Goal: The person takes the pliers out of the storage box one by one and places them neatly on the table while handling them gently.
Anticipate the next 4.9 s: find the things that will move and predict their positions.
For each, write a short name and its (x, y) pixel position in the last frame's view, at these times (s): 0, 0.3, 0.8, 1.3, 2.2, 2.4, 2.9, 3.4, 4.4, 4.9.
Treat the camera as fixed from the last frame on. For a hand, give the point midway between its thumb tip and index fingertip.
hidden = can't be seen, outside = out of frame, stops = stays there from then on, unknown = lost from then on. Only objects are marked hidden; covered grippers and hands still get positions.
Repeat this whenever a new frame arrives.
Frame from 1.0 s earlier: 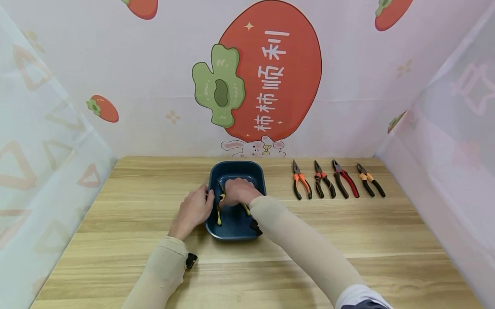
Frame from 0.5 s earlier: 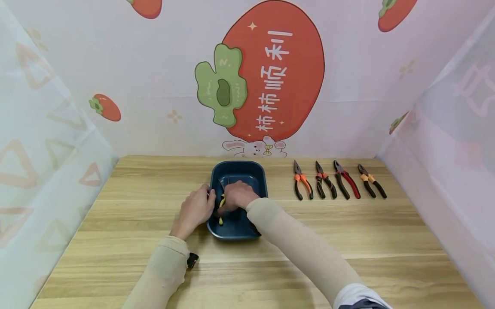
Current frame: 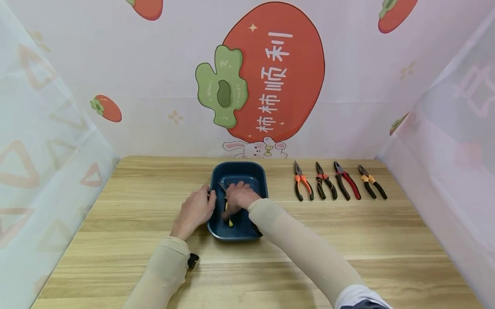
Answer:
yellow and black needle-nose pliers: (228, 200) (229, 200) (232, 196) (237, 185) (277, 168) (280, 173) (277, 181) stops
right hand: (224, 204) (224, 204) (226, 206) (229, 192) (268, 173) (273, 178) (269, 192) (266, 194) (267, 188) (265, 188)

